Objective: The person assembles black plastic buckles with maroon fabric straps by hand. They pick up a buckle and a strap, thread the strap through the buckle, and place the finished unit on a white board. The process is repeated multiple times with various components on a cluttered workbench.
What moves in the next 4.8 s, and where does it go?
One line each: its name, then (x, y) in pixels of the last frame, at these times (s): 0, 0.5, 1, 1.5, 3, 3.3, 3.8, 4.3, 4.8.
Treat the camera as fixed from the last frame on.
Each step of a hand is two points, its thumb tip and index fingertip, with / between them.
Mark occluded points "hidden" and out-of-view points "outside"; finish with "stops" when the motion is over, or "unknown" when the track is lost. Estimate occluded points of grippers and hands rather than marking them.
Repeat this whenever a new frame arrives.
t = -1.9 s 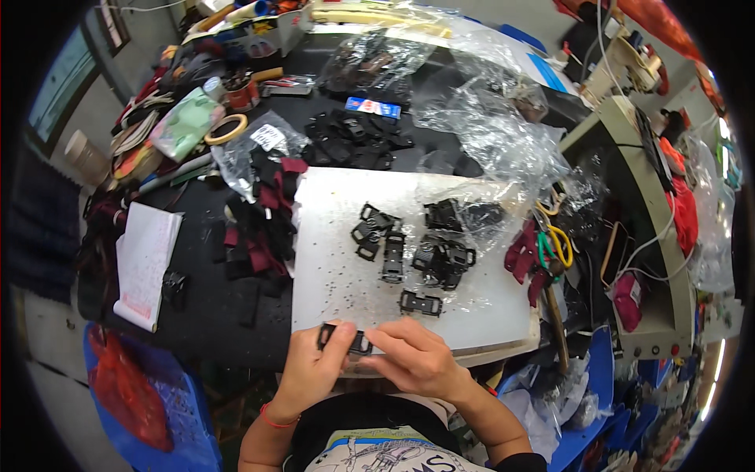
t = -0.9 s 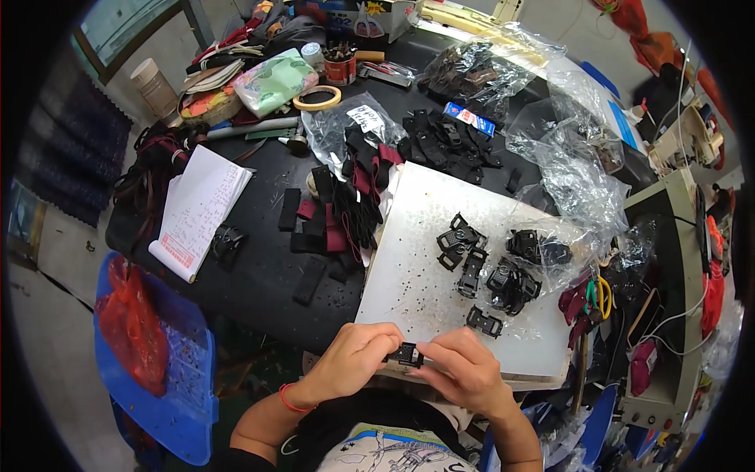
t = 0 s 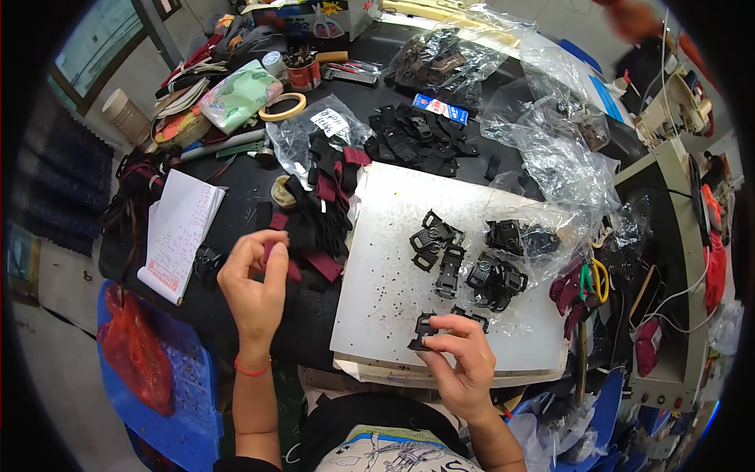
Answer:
black plastic buckle: (423, 332) (422, 336) (425, 337) (420, 347) (409, 343) (413, 341) stops
maroon fabric strap: (281, 260) (415, 321) (425, 325) (428, 335) (414, 332) (422, 334) (407, 329) (416, 326) (414, 328)
left hand: (282, 246)/(276, 259) (398, 322)/(407, 307) (405, 340)/(411, 312) (417, 365)/(429, 326) (398, 334)/(410, 321) (412, 348)/(422, 327) (391, 329)/(412, 320) (398, 331)/(417, 319) (412, 350)/(415, 321)
right hand: (421, 349)/(429, 335) (421, 342)/(429, 327) (422, 343)/(446, 319) (427, 355)/(445, 334) (415, 347)/(423, 335) (426, 343)/(433, 329) (410, 346)/(420, 338) (415, 344)/(424, 334) (421, 340)/(428, 318)

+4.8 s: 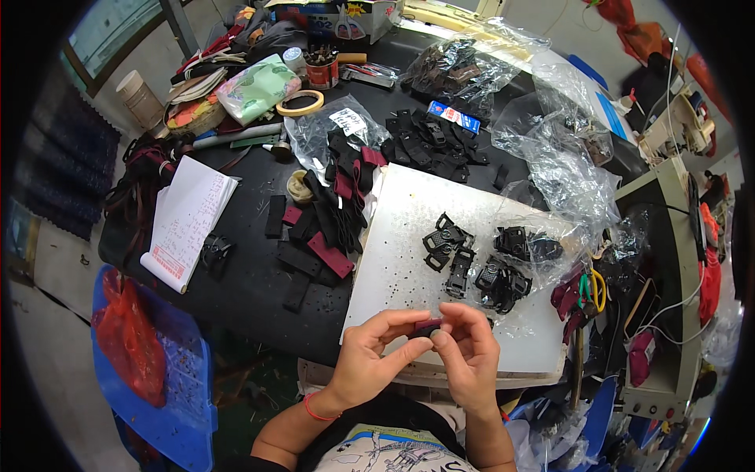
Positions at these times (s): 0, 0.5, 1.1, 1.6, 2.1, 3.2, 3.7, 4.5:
black plastic buckle: (422, 333) (430, 345) (421, 364) (419, 358) hidden (407, 375) hidden hidden
maroon fabric strap: (427, 324) (424, 339) (420, 357) (419, 349) (410, 371) (412, 364) (424, 355) (406, 340)
left hand: (425, 345)/(429, 318) (424, 365)/(420, 345) (404, 352)/(413, 343) (409, 362)/(410, 344) (401, 368)/(415, 353) (400, 365)/(410, 349) (402, 368)/(416, 345) (404, 349)/(408, 333)
right hand: (434, 336)/(441, 316) (429, 357)/(441, 345) (423, 363)/(431, 346) (420, 358)/(428, 339) (420, 379)/(421, 361) (418, 371)/(425, 343) (420, 363)/(432, 342) (426, 345)/(426, 328)

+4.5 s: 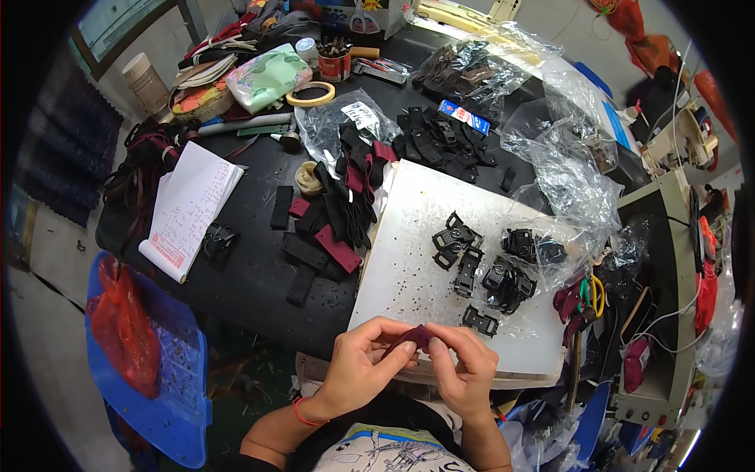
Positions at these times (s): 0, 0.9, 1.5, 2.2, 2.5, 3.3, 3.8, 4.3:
maroon fabric strap: (414, 337) (414, 332) (416, 338) (494, 337) (563, 309) stops
black plastic buckle: (480, 321) (480, 321) (480, 321) (480, 321) (480, 321) (412, 344) (415, 332) (393, 366)
left hand: (410, 347)/(413, 331) (409, 339)/(410, 319) (411, 350)/(423, 322) (438, 348)/(443, 322) (436, 343)/(444, 325) (424, 333)/(412, 343) (413, 337)/(420, 342) (395, 362)/(399, 386)
right hand: (432, 343)/(432, 326) (422, 332)/(424, 326) (435, 322)/(439, 322) (509, 334)/(510, 335) (515, 323)/(524, 316) (430, 361)/(442, 342) (427, 336)/(432, 316) (407, 382)/(412, 356)

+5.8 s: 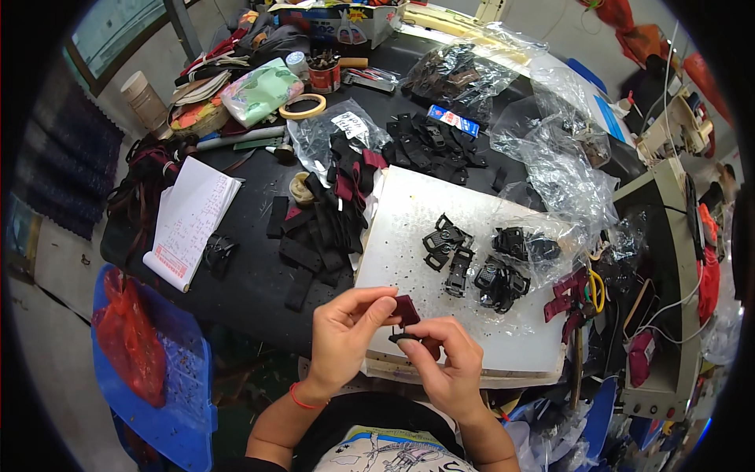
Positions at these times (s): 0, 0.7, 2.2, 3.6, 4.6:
black plastic buckle: (405, 337) (422, 328) (419, 331) hidden hidden
maroon fabric strap: (405, 310) (420, 311) (422, 324) (447, 355) (457, 373)
left hand: (387, 302)/(391, 288) (410, 333)/(418, 308) (415, 348)/(420, 310) (430, 360)/(434, 350) (427, 367)/(438, 346)
right hand: (406, 343)/(413, 328) (423, 328)/(429, 311) (424, 335)/(433, 324) (444, 352)/(444, 343) (463, 377)/(471, 370)

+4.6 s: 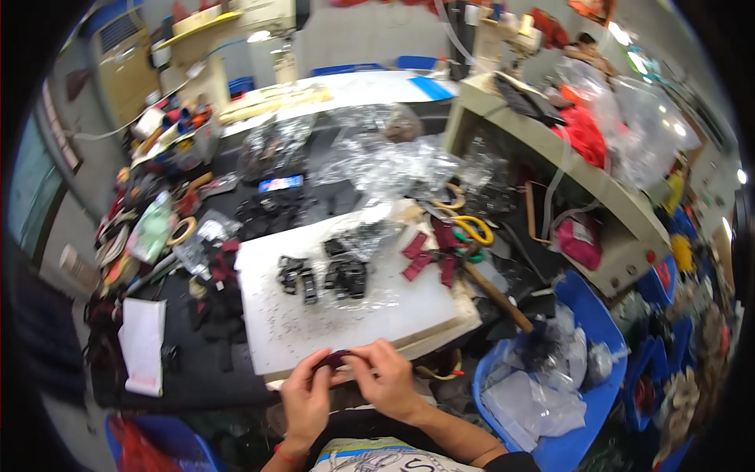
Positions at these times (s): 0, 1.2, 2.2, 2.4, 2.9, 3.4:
maroon fabric strap: (336, 358) (411, 270) stops
black plastic buckle: (309, 286) (292, 312) (291, 347) (284, 329) (286, 371) (287, 368)
left hand: (324, 367)/(325, 349) (286, 333)/(286, 324) (291, 337)/(301, 356) (284, 328)/(296, 323) (290, 364)/(302, 370) (273, 357)/(284, 361)
right hand: (349, 360)/(350, 351) (305, 312)/(300, 295) (318, 350)/(308, 333) (304, 356)/(300, 341) (312, 372)/(296, 358) (313, 370)/(302, 359)

